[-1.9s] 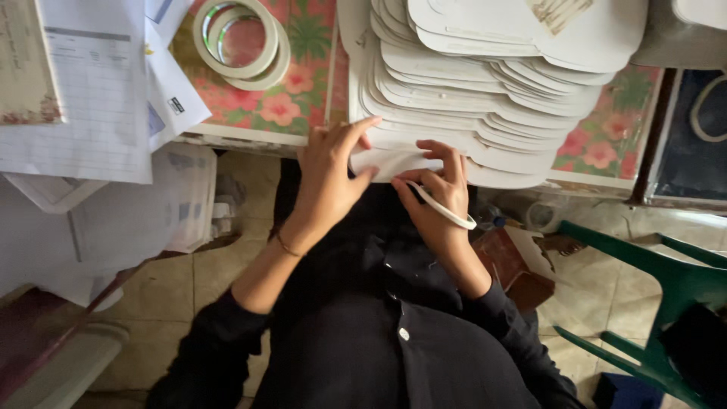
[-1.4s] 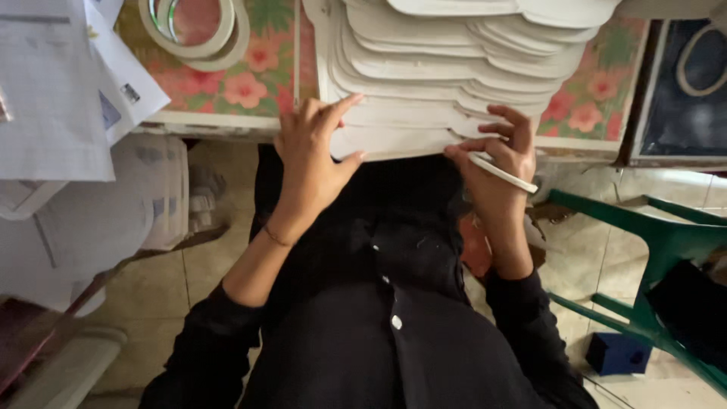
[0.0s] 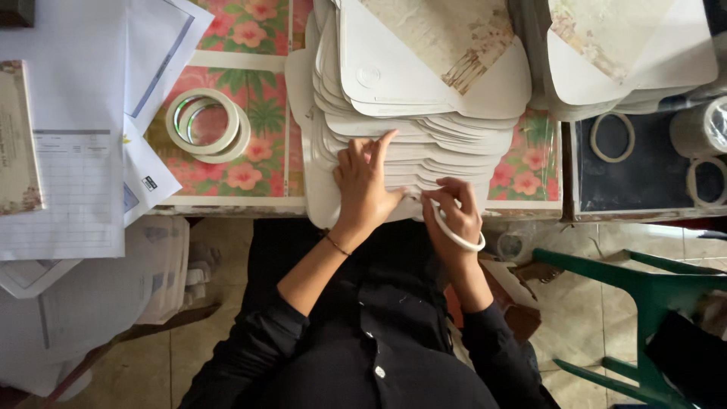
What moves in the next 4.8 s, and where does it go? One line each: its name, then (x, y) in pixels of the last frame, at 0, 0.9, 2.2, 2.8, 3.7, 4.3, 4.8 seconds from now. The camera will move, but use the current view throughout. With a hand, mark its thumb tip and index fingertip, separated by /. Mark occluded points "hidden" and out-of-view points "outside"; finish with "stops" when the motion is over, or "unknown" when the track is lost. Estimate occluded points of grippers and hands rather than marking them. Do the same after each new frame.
thin white tape roll: (457, 227) (394, 244) (462, 216) (504, 267) (513, 112) (523, 60) (567, 155)
fanned stack of floral envelope blanks: (420, 85) (416, 92) (416, 65) (421, 60) (417, 9) (392, 68) (410, 118)
left hand: (405, 202)/(395, 138) (343, 232)/(329, 173) (399, 198)/(402, 149) (410, 206)/(411, 153) (413, 40)/(412, 45) (355, 1)/(293, 2) (335, 69)/(315, 55)
right hand: (428, 204)/(428, 201) (353, 230)/(358, 226) (431, 204)/(430, 199) (483, 233)/(481, 228) (553, 69)/(508, 68) (466, 99)/(462, 31) (493, 124)/(547, 86)

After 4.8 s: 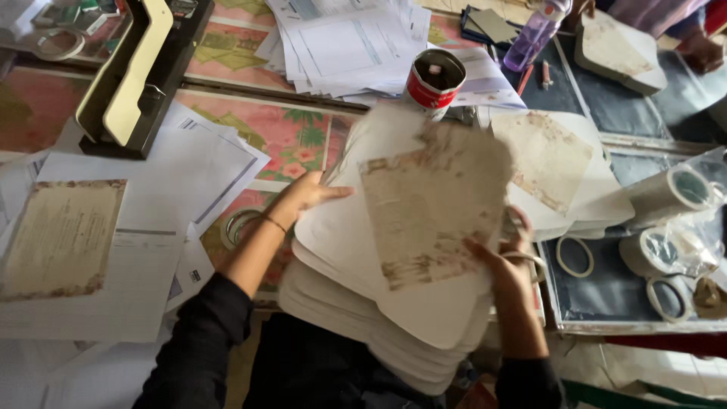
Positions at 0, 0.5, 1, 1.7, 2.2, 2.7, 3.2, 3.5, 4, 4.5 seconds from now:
thin white tape roll: (523, 262) (559, 259) (542, 264) (570, 257) (538, 264) (557, 275) (528, 260) (574, 245) (593, 322) (565, 257)
fanned stack of floral envelope blanks: (409, 233) (472, 148) (426, 203) (413, 199) (428, 195) (443, 204) (449, 178) (310, 46) (243, 113) (253, 117)
left hand: (357, 198)/(341, 189) (370, 199)/(332, 135) (358, 204)/(337, 146) (351, 193)/(350, 139) (359, 200)/(334, 141) (384, 209)/(345, 167) (364, 199)/(360, 182) (241, 83)/(214, 85) (221, 121)/(197, 131) (277, 211)/(284, 206)
right hand: (467, 239)/(502, 216) (506, 238)/(616, 212) (497, 256)/(579, 207) (513, 262)/(605, 218) (492, 238)/(583, 208) (498, 261)/(548, 231) (502, 222)/(507, 234) (528, 170)/(620, 173) (576, 289)/(598, 289) (555, 224)/(590, 237)

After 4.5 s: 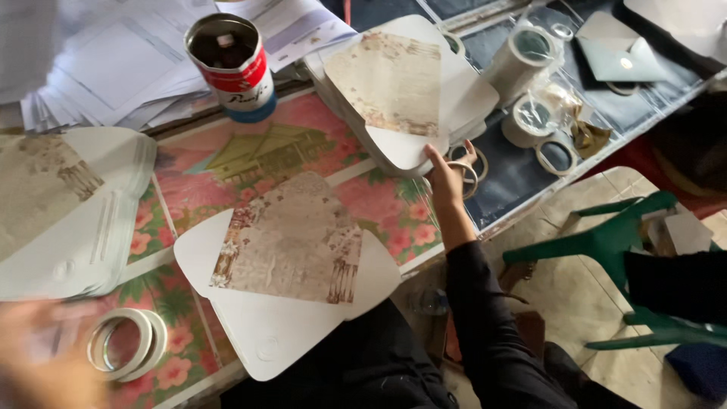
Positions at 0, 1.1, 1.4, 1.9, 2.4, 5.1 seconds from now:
thin white tape roll: (457, 178) (485, 276) (444, 204) (413, 174) (408, 168) (517, 135)
squared stack of floral envelope blanks: (400, 89) (333, 307) (271, 280) (261, 276) (241, 282) (254, 275)
thick pile of floral envelope blanks: (395, 108) (395, 108) (395, 108) (399, 90) (383, 94) (479, 65)
left hand: (118, 320)/(113, 318) (280, 380)/(263, 340) (235, 355)/(227, 344) (203, 374)/(222, 345) (230, 352)/(231, 344) (229, 355)/(198, 316)
right hand: (432, 152)/(470, 146) (458, 293)/(467, 244) (396, 199)/(407, 165) (388, 161)/(372, 137) (374, 174)/(367, 129) (484, 128)/(467, 111)

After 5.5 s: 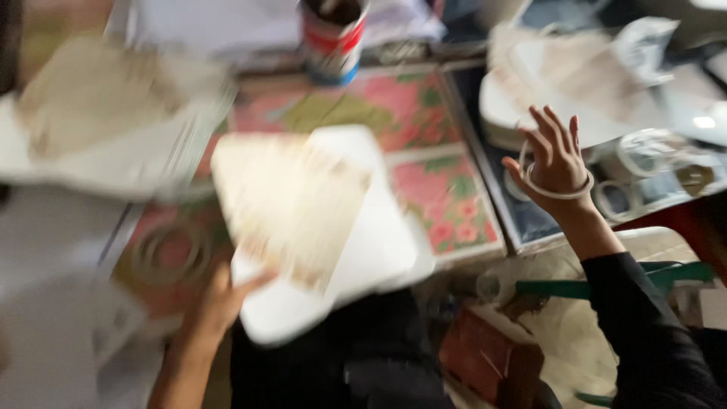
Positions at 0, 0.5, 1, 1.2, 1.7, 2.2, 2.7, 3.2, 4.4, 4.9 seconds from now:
thin white tape roll: (558, 184) (497, 196) (532, 230) (499, 287) (384, 273) (514, 333) (474, 280) (443, 254) (459, 271) (449, 283)
squared stack of floral envelope blanks: (312, 222) (365, 201) (358, 225) (320, 232) (377, 214) (309, 247) (291, 267) (280, 207) (315, 223) (316, 227)
left hand: (280, 276)/(270, 253) (283, 284)/(276, 249) (263, 259)/(251, 236) (269, 262)/(261, 241) (278, 268)/(244, 237) (203, 262)/(159, 237) (193, 264)/(164, 230) (201, 240)/(155, 186) (259, 235)/(220, 220) (266, 278)/(253, 257)
right hand: (505, 167)/(524, 136) (456, 184)/(509, 132) (470, 199)/(483, 154) (446, 194)/(416, 151) (299, 213)/(255, 208) (413, 245)/(509, 244) (420, 272)/(475, 209) (399, 244)/(456, 192) (420, 261)/(438, 214) (405, 273)/(431, 224)

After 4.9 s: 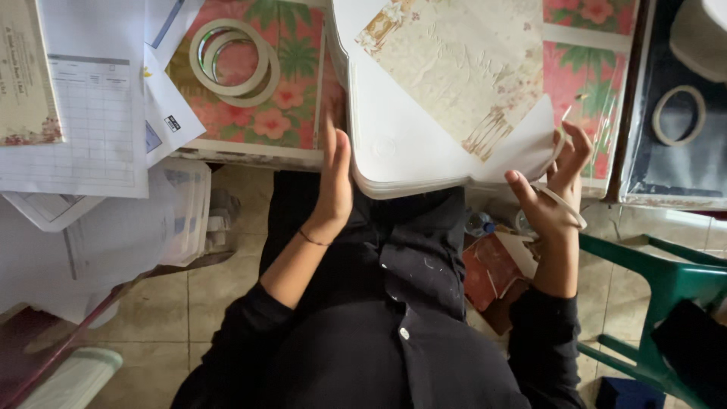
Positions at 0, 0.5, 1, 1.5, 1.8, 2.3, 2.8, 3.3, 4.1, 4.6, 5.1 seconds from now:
thin white tape roll: (559, 206) (497, 233) (495, 241) (511, 243) (505, 246) (498, 241) (506, 235) (508, 240) (506, 234) (528, 238) (505, 205)
squared stack of floral envelope blanks: (445, 80) (436, 134) (436, 134) (436, 134) (436, 134) (436, 134) (436, 134) (436, 134) (436, 134) (436, 134) (461, 69)
left hand: (347, 132)/(331, 103) (438, 201)/(438, 183) (427, 207)/(410, 202) (386, 307)/(411, 278) (398, 318)/(406, 315) (395, 286)/(391, 289) (431, 248)/(425, 205) (411, 210)/(412, 208) (412, 167)/(413, 195) (408, 168)/(407, 171) (385, 164)/(379, 153)
right hand: (506, 177)/(571, 128) (484, 234)/(446, 205) (461, 197)/(449, 177) (466, 201)/(462, 195) (456, 204)/(448, 204) (474, 221)/(456, 195) (519, 220)/(490, 207) (446, 224)/(439, 200) (454, 188)/(461, 186) (471, 192)/(471, 159) (441, 180)/(449, 179)

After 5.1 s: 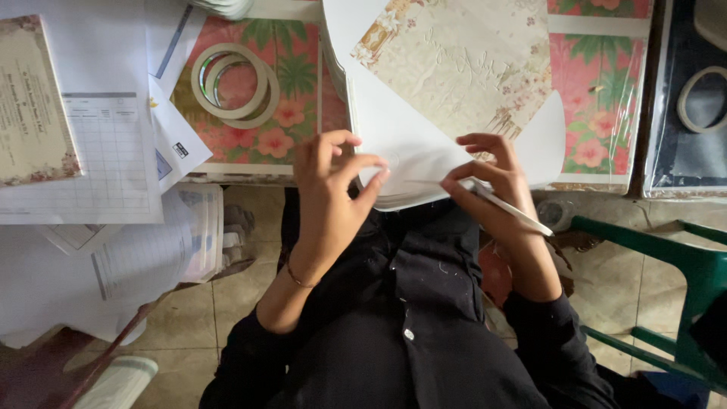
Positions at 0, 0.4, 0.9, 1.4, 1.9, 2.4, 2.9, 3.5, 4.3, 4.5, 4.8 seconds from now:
thin white tape roll: (513, 211) (502, 207) (557, 199) (538, 200) (545, 184) (538, 225) (464, 208) (540, 193) (540, 181) (532, 198) (520, 206)
squared stack of floral envelope blanks: (452, 85) (451, 85) (460, 84) (464, 76) (464, 68) (466, 78) (466, 78) (477, 66) (473, 55) (476, 58) (476, 70)
left hand: (386, 177)/(379, 166) (392, 184)/(382, 184) (398, 194)/(377, 183) (451, 185)/(440, 158) (464, 156)/(469, 116) (467, 155)/(462, 122) (392, 190)/(387, 142) (402, 193)/(402, 146) (466, 159)/(467, 112) (469, 157)/(465, 114) (450, 149)/(452, 104)
right hand: (446, 188)/(454, 187) (434, 193)/(442, 190) (485, 178)/(497, 172) (479, 175)/(496, 172) (493, 151)/(504, 140) (495, 173)/(498, 171) (410, 190)/(417, 185) (487, 173)/(502, 171) (498, 149)/(505, 142) (491, 159)/(495, 159) (466, 180)/(475, 172)

